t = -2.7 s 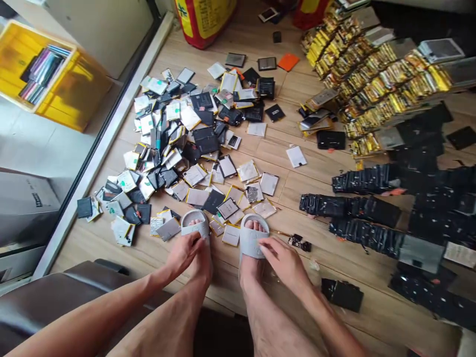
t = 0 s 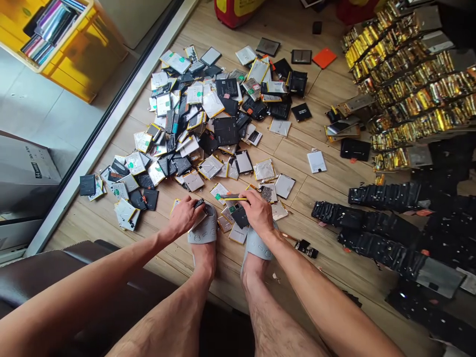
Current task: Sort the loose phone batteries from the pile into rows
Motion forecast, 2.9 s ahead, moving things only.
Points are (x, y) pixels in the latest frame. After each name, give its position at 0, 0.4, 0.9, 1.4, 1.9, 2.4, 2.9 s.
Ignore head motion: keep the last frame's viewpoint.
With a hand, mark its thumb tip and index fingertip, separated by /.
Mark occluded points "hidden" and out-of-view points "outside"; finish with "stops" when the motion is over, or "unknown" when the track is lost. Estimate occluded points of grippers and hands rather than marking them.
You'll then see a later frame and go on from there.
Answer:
flat black battery: (238, 214) (238, 216) (237, 217) (245, 219) (242, 230) (267, 221) (237, 220)
bunch of black batteries: (199, 205) (197, 207) (208, 198) (220, 195) (223, 202) (212, 199) (220, 213)
silver yellow-edged battery: (233, 198) (239, 191) (238, 191) (243, 195) (234, 203) (259, 197) hidden
left hand: (203, 207)/(204, 212) (199, 209)/(202, 204) (219, 199)/(216, 193) (235, 194)/(229, 195) (237, 216)/(237, 199) (216, 208)/(220, 197) (228, 211)/(229, 215)
right hand: (242, 200)/(238, 197) (244, 199)/(244, 190) (238, 201)/(244, 185) (247, 195)/(244, 200) (243, 200)/(241, 215) (264, 194)/(263, 210) (235, 199)/(240, 198)

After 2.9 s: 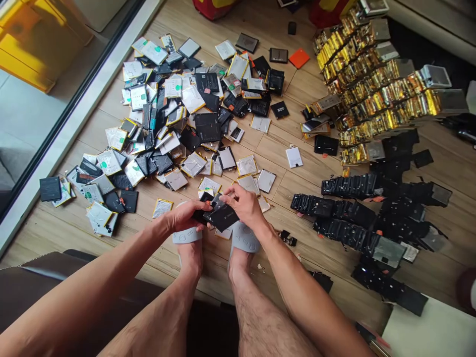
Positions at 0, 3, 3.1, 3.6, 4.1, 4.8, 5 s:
bunch of black batteries: (204, 211) (224, 213) (220, 210) (206, 205) (207, 203) (224, 209) (215, 204)
gray battery with orange tab: hidden hidden hidden (232, 197) (223, 207) (227, 210) hidden
left hand: (212, 209)/(213, 213) (228, 216)/(225, 214) (226, 212)/(224, 212) (201, 187)/(222, 195) (207, 191)/(216, 189) (236, 217)/(235, 204) (225, 204)/(226, 204)
right hand: (219, 196)/(224, 195) (456, 151)/(472, 158) (407, 156)/(412, 154) (236, 195)/(237, 199) (228, 205)/(225, 195) (229, 211)/(229, 210) (218, 208)/(218, 213)

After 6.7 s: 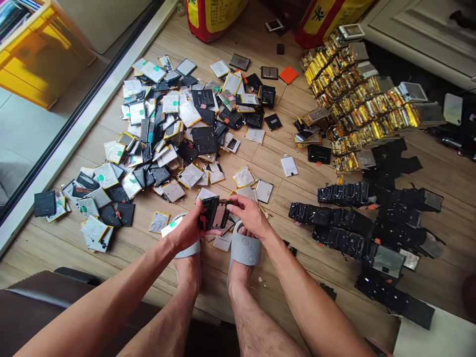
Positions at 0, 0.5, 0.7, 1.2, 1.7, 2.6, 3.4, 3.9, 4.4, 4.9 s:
bunch of black batteries: (209, 212) (209, 221) (211, 221) (217, 220) (232, 231) (220, 235) (221, 235) (221, 233) (214, 231) (180, 225)
short row of black batteries: (327, 292) (327, 292) (327, 292) (327, 292) (327, 292) (313, 294) (315, 289) (321, 279) (320, 256) (320, 256)
black battery with white label: (220, 215) (216, 223) (218, 224) (221, 219) hidden hidden hidden hidden (324, 261) (324, 261)
left hand: (202, 198)/(219, 203) (207, 202)/(224, 208) (208, 203)/(227, 211) (221, 212)/(227, 213) (243, 248)/(238, 235) (233, 239)/(226, 237) (234, 239)/(227, 237) (235, 238)/(226, 236) (207, 207)/(232, 224) (175, 205)/(194, 216)
right hand: (227, 207)/(224, 201) (217, 212)/(216, 203) (220, 211)/(221, 207) (230, 210)/(230, 208) (258, 247)/(254, 231) (317, 309)/(310, 278) (303, 290)/(329, 282) (327, 276)/(330, 272) (316, 259)/(311, 268) (197, 199)/(193, 195)

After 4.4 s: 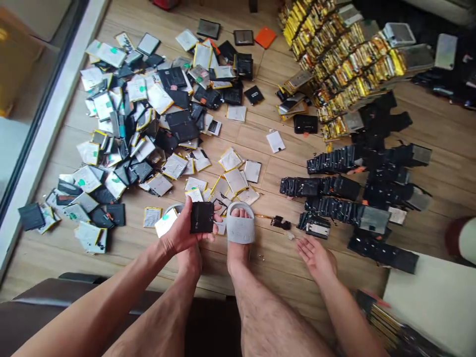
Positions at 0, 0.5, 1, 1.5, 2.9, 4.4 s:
bunch of black batteries: (202, 217) (170, 217) (140, 198) (149, 186) (177, 196) (162, 186)
square black battery: hidden hidden (166, 144) (177, 141) (176, 191) hidden
left hand: (192, 196)/(220, 208) (161, 198)/(183, 207) (155, 191)/(154, 192) (159, 185)/(161, 181) (162, 180)/(187, 177) (175, 190)/(168, 180)
right hand: (309, 229)/(304, 238) (183, 189)/(179, 186) (185, 197)/(181, 186) (186, 150)/(179, 129) (190, 197)/(180, 196) (186, 172)/(196, 158)

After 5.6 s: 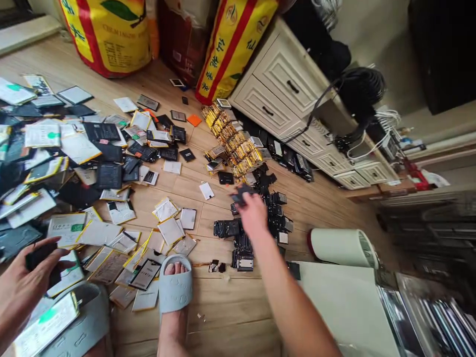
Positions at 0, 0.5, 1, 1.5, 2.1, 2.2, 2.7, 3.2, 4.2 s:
bunch of black batteries: (41, 256) (73, 269) (81, 263) (36, 261) (41, 256) (42, 255) (53, 261) (68, 260) (59, 269)
rectangular black battery: (109, 176) (109, 176) (109, 176) (111, 178) (107, 219) (106, 224) (74, 253) hidden hidden
left hand: (69, 244)/(66, 239) (73, 250)/(80, 244) (71, 244)/(88, 238) (23, 243)/(33, 236) (59, 243)/(57, 226) (61, 243)/(58, 224) (61, 242)/(75, 228) (39, 247)/(71, 233) (67, 248)/(65, 244)
right hand: (240, 194)/(241, 192) (256, 182)/(257, 182) unknown

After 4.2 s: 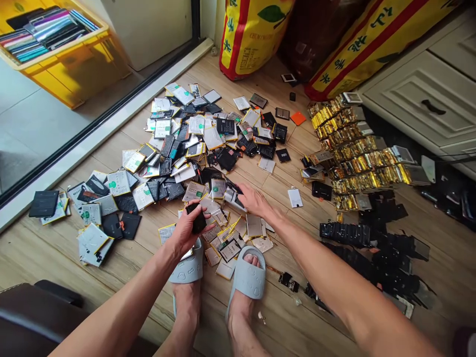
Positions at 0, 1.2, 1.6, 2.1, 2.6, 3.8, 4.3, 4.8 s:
bunch of black batteries: (196, 218) (207, 229) (202, 225) (202, 228) (209, 236) (197, 223) (213, 232) (222, 237)
black battery with printed text: hidden (232, 224) (228, 226) (229, 240) (225, 238) (223, 230) (224, 236) hidden
left hand: (204, 206)/(199, 202) (217, 220)/(209, 213) (206, 211)/(205, 208) (216, 225)/(211, 215) (220, 233)/(217, 223) (208, 214)/(202, 211) (219, 234)/(217, 225) (225, 251)/(229, 222)
right hand: (239, 194)/(233, 183) (220, 249)/(213, 236) (227, 235)/(235, 218) (240, 238)/(236, 228) (223, 251)/(226, 229) (225, 231)/(229, 219) (224, 239)/(221, 228) (229, 239)/(227, 227)

